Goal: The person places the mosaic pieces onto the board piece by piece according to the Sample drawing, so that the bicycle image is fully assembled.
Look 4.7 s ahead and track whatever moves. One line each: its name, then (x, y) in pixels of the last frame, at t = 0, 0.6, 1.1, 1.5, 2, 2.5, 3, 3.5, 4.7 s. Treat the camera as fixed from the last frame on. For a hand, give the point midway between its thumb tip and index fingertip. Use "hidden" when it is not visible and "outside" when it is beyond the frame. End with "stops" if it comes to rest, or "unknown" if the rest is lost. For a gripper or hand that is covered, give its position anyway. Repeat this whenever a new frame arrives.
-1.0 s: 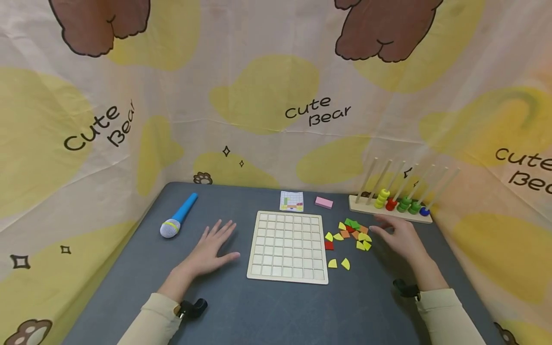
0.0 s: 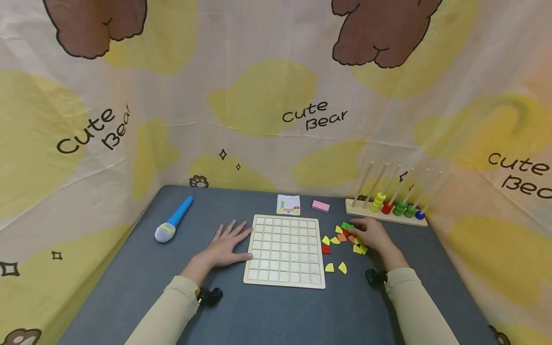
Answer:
green square tile: (350, 227) (351, 225) (331, 215) (313, 221) (289, 228) (270, 233) (266, 234) stops
right hand: (347, 226) (347, 225) (328, 215) (311, 220) (287, 228) (269, 232) (264, 233) (264, 233) (300, 216)

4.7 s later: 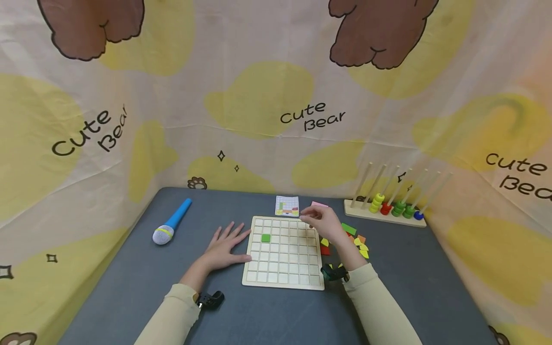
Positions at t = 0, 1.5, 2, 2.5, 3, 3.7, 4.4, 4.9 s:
green square tile: (352, 231) (352, 231) (351, 230) (349, 221) (327, 218) (292, 229) (266, 243) (264, 246)
right hand: (298, 217) (349, 223) (352, 232) (349, 223) (326, 219) (291, 229) (265, 242) (262, 245)

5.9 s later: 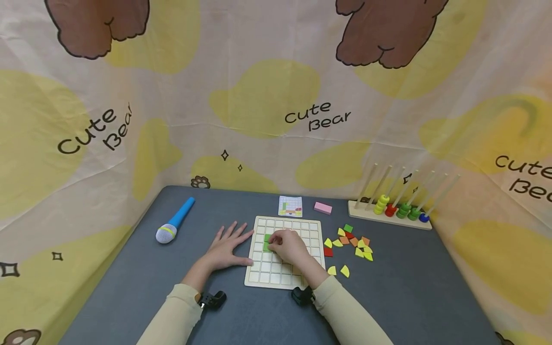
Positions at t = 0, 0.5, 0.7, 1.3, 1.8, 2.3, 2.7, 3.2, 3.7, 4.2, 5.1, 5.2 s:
yellow quarter-circle tile: (341, 232) (341, 232) (341, 232) (341, 231) (341, 231) (341, 230) (333, 229) (314, 229) (298, 231) (283, 233) (278, 238) (277, 239)
right hand: (265, 246) (291, 232) (307, 229) (337, 230) (339, 233) (337, 232) (332, 229) (310, 229) (293, 231) (280, 233) (273, 240) (274, 241)

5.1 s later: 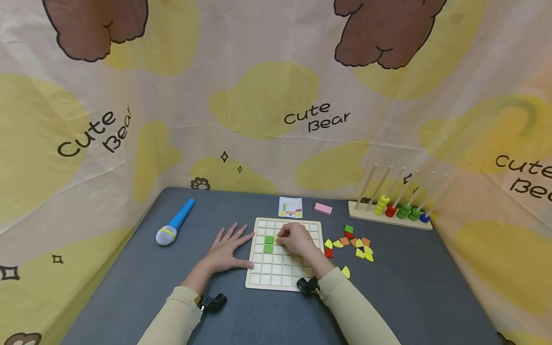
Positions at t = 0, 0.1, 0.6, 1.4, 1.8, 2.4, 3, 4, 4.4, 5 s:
green square tile: (348, 229) (348, 229) (348, 229) (348, 229) (348, 229) (348, 229) (349, 228) (326, 224) (313, 229) (287, 244)
right hand: (274, 241) (274, 242) (279, 237) (307, 224) (322, 224) (342, 226) (344, 229) (321, 224) (308, 230) (285, 245)

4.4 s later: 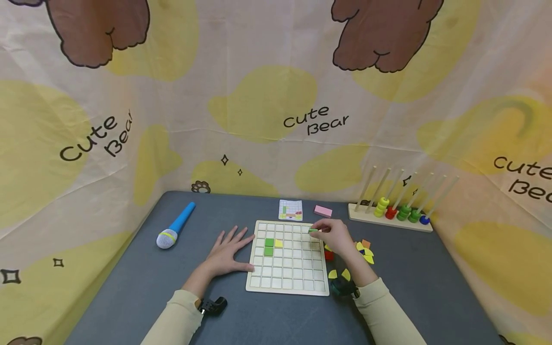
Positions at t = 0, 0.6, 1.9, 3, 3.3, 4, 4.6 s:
green square tile: (313, 231) (287, 246) (267, 261) stops
right hand: (308, 233) (285, 247) (264, 259) (296, 238) (311, 238) (325, 246) (325, 239)

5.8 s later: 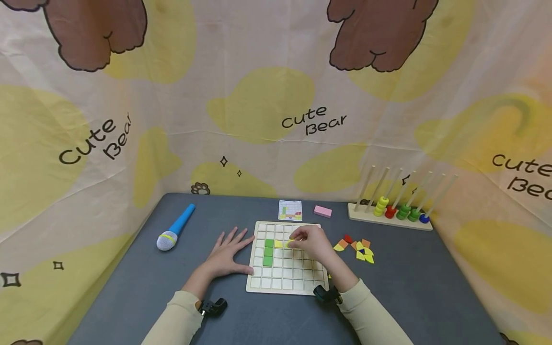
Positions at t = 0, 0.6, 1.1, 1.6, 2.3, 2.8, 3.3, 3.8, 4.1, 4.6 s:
yellow quarter-circle tile: (290, 244) (271, 255) (261, 263) (256, 267) stops
right hand: (286, 244) (269, 255) (259, 261) (254, 266) (252, 268) (265, 248) (300, 235) (328, 241) (334, 246) (335, 250)

